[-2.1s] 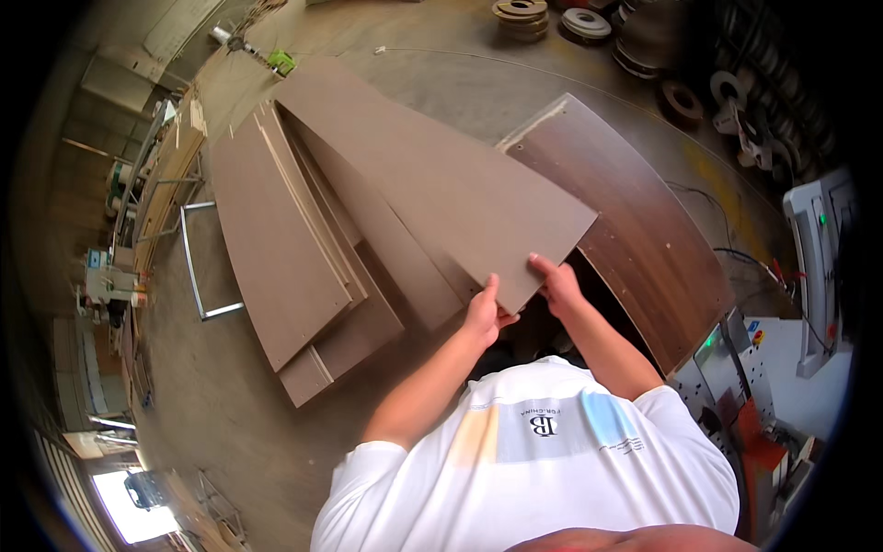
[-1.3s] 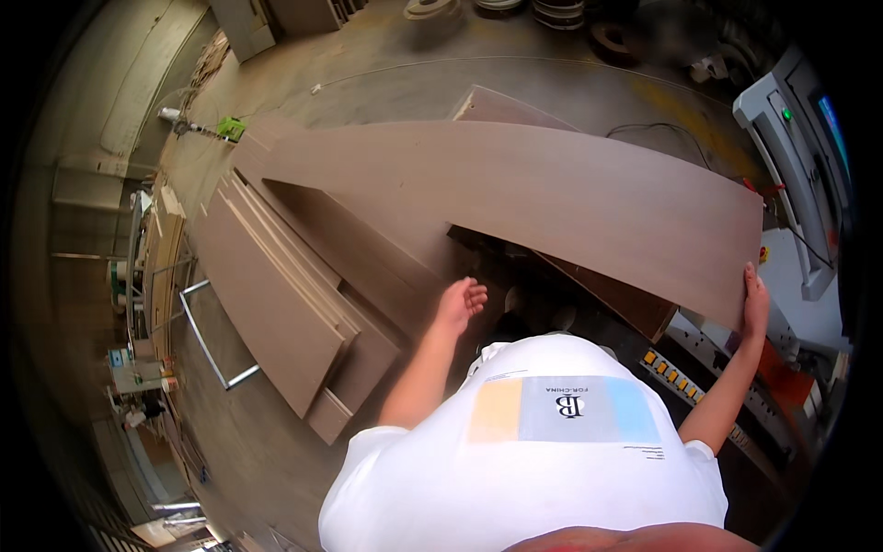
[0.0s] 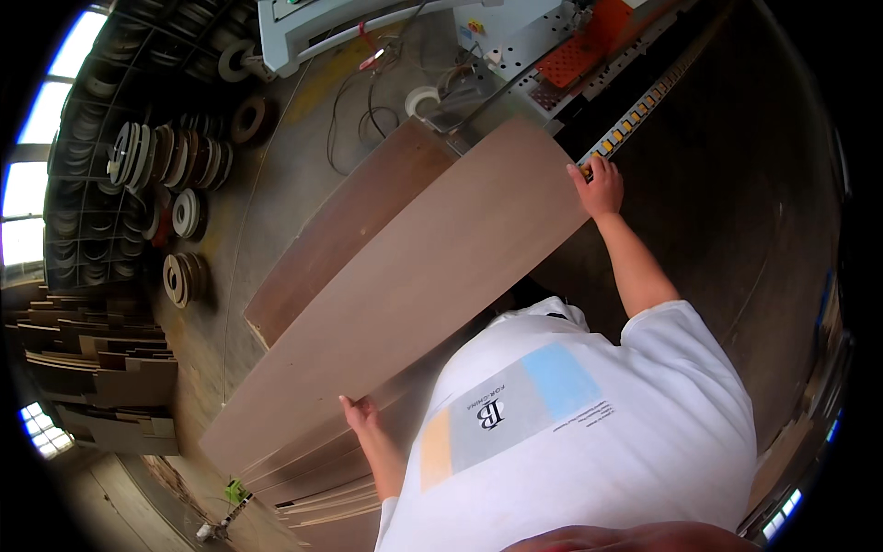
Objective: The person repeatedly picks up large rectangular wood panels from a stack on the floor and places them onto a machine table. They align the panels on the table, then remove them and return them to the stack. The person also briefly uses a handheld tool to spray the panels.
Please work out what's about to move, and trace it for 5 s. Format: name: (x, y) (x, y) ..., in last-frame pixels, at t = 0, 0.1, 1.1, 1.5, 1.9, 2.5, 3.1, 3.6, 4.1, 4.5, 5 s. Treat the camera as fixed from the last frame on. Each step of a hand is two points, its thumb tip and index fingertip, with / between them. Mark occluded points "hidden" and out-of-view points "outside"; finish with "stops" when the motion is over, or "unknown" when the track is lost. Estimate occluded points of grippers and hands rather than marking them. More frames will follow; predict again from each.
long brown wood panel with white label: (400, 276) (411, 261) (408, 251) (409, 255) (409, 296) (322, 348) (339, 295) (411, 292) (451, 272) (456, 269) (451, 246)
left hand: (339, 396)/(347, 388) (353, 380)/(361, 374) (344, 373)/(356, 365) (346, 373)/(356, 365) (357, 387)/(368, 384) (306, 373)/(307, 362) (391, 324)/(402, 312) (395, 327)/(407, 319) (390, 331)/(400, 326) (394, 332)/(407, 329) (418, 329)/(440, 310)
right hand: (574, 166)/(590, 169) (588, 145)/(604, 150) (528, 215)/(538, 235) (534, 222)/(546, 237) (571, 263)/(573, 222) (568, 233)/(617, 203) (557, 169)/(583, 171) (562, 222)/(565, 211) (600, 295)/(595, 314) (613, 279)/(608, 300) (599, 195)/(603, 216)

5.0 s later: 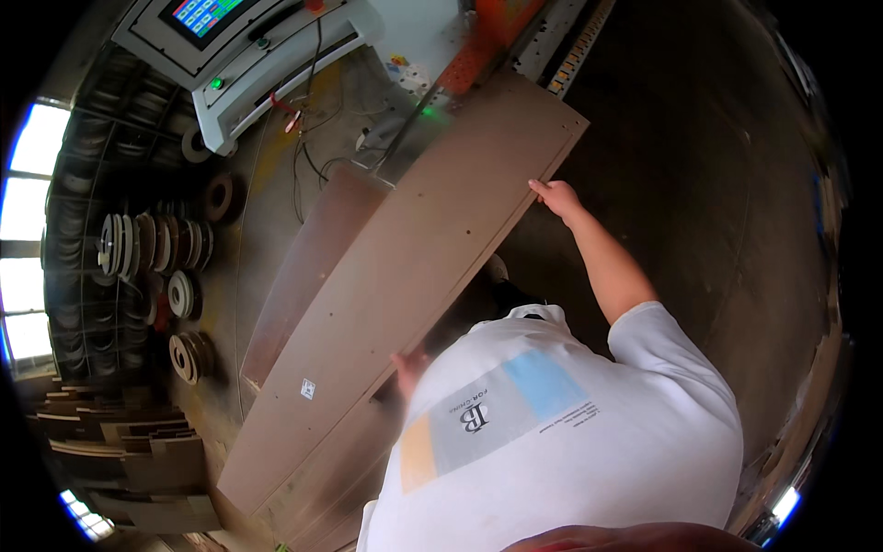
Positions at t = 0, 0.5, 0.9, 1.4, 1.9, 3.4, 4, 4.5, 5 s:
long brown wood panel with white label: (400, 269) (360, 266) (357, 256) (376, 218) (402, 176) (374, 253) (353, 294) (385, 244) (388, 255)
left hand: (390, 353)/(407, 332) (364, 378)/(374, 369) (350, 394)/(361, 387) (358, 382)/(368, 378) (384, 340)/(396, 334) (391, 345)/(406, 347) (363, 389)/(376, 387) (391, 344)/(404, 344) (361, 353)/(332, 356)
right hand: (531, 181)/(544, 201) (495, 162)/(510, 181) (481, 187)/(495, 207) (492, 173)/(507, 192) (519, 126)/(532, 145) (474, 197)/(485, 213) (443, 255)/(458, 264) (470, 201)/(483, 213) (470, 218)/(483, 232)

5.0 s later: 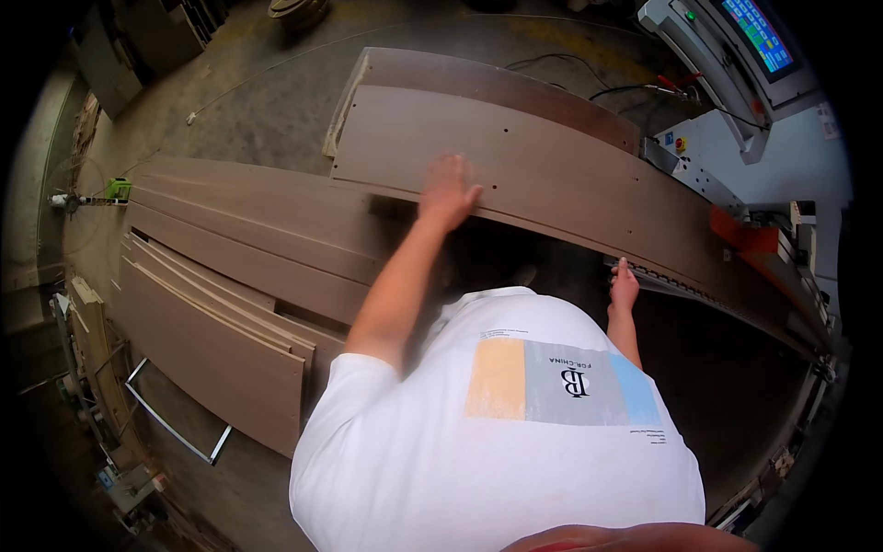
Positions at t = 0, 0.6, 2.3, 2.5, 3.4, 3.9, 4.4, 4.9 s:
long brown wood panel with white label: (662, 221) (656, 223) (758, 264) (764, 266) (736, 281) hidden hidden hidden
long brown wood panel with groove: (248, 210) (248, 210) (248, 210) (248, 210) (248, 210) (248, 210) (268, 246) (234, 244)
left hand: (478, 188)/(458, 155) (403, 226)/(390, 216) (595, 249)/(575, 255) (615, 255)/(594, 257) (408, 310)/(412, 317) (402, 318)/(410, 321) (373, 323)/(390, 329) (360, 317)/(379, 316)
right hand: (623, 258)/(613, 272) (584, 245)/(580, 255) (654, 242)/(661, 229) (667, 248)/(674, 235) (570, 248)/(575, 258) (569, 271)/(575, 271) (556, 277)/(564, 279) (469, 269)/(473, 261)

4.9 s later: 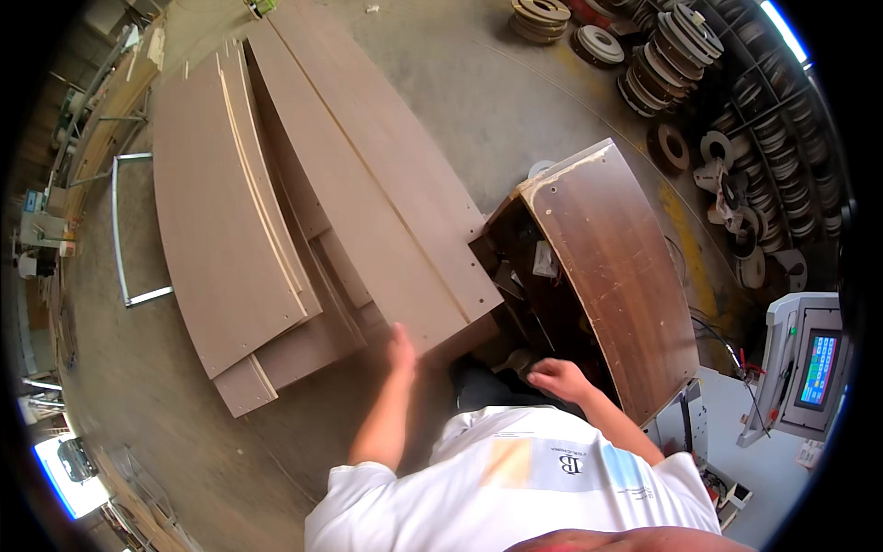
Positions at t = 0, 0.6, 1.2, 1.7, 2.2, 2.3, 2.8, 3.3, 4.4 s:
long brown wood panel with groove: (352, 159) (496, 168) (595, 255) (637, 300) (601, 313) (603, 316) (633, 356) (630, 357) (631, 379)
left hand: (395, 326)/(406, 335) (570, 341)/(568, 348) (521, 303)/(520, 309) (485, 206)/(490, 216) (480, 193)/(479, 204) (482, 194)/(480, 204) (549, 291)/(539, 298) (564, 314)/(551, 325) (562, 308)/(558, 319)
right hand: (534, 379)/(536, 373) (616, 288)/(606, 290) (721, 412)/(711, 411) (706, 427)/(698, 434) (632, 458)/(635, 463) (625, 459)/(631, 466) (643, 483)/(645, 487) (620, 454)/(601, 460) (621, 465)/(607, 468)

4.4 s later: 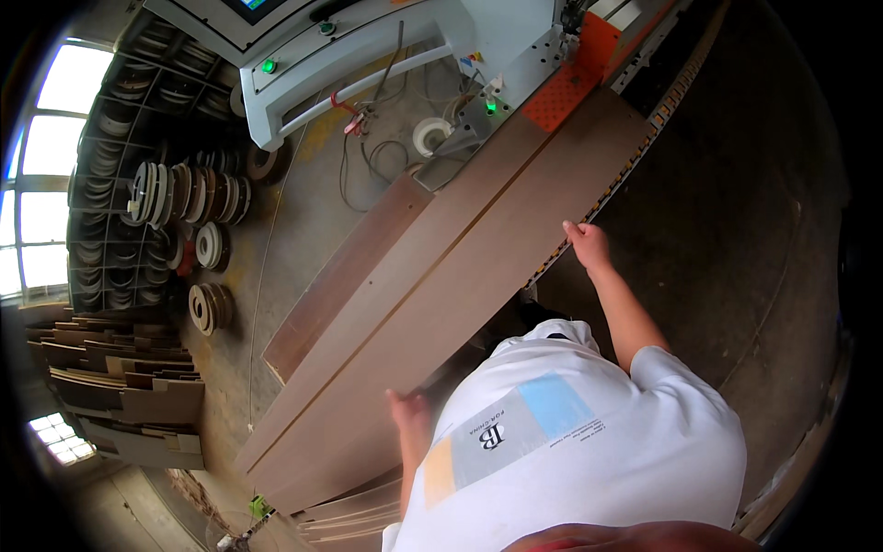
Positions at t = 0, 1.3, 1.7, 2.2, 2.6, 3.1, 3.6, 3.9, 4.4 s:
long brown wood panel with groove: (441, 276) (406, 352) (350, 414) (344, 436) (351, 430) (431, 322) (395, 390) (422, 383) (463, 380)
left hand: (388, 390)/(402, 383) (381, 401)/(393, 403) (415, 372)/(431, 374) (395, 390)/(413, 389) (398, 391)/(411, 391) (374, 374)/(381, 364) (337, 409)/(327, 409) (394, 407)/(364, 399) (418, 384)/(395, 370)
right hand: (565, 224)/(572, 242) (500, 289)/(516, 303) (538, 244)/(548, 262) (530, 251)/(546, 266) (504, 279)/(515, 294) (548, 231)/(558, 247) (503, 290)/(518, 301) (484, 304)/(496, 317) (527, 257)/(537, 274)

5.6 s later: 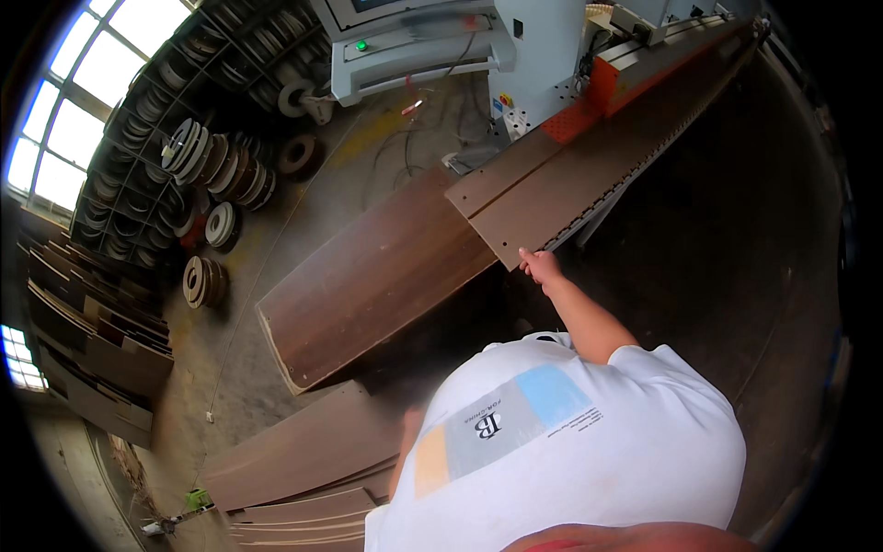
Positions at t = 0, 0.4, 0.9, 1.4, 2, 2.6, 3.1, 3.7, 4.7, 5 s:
long brown wood panel with groove: (614, 142) (643, 129) (653, 111) (648, 156) (648, 156) hidden hidden hidden hidden hidden
long brown wood panel with corner holes: (297, 444) (297, 444) (297, 444) (297, 444) (297, 444) (297, 444) (290, 463) (261, 496) (251, 348) (248, 328)
left hand: (425, 406)/(424, 404) (491, 360)/(484, 355) (483, 401)/(479, 401) (501, 422)/(498, 416) (481, 433)/(479, 430) (516, 456)/(519, 453) (515, 457)/(520, 452) (421, 461)/(426, 452) (428, 380)/(433, 375) (379, 394)/(387, 388)
right hand: (520, 250)/(524, 267) (550, 228)/(552, 246) (586, 194)/(590, 208) (574, 235)/(581, 251) (512, 306)/(525, 305) (416, 378)/(423, 375) (394, 381)/(404, 377) (384, 384)/(398, 385) (416, 181)/(425, 189) (478, 124)/(488, 137)

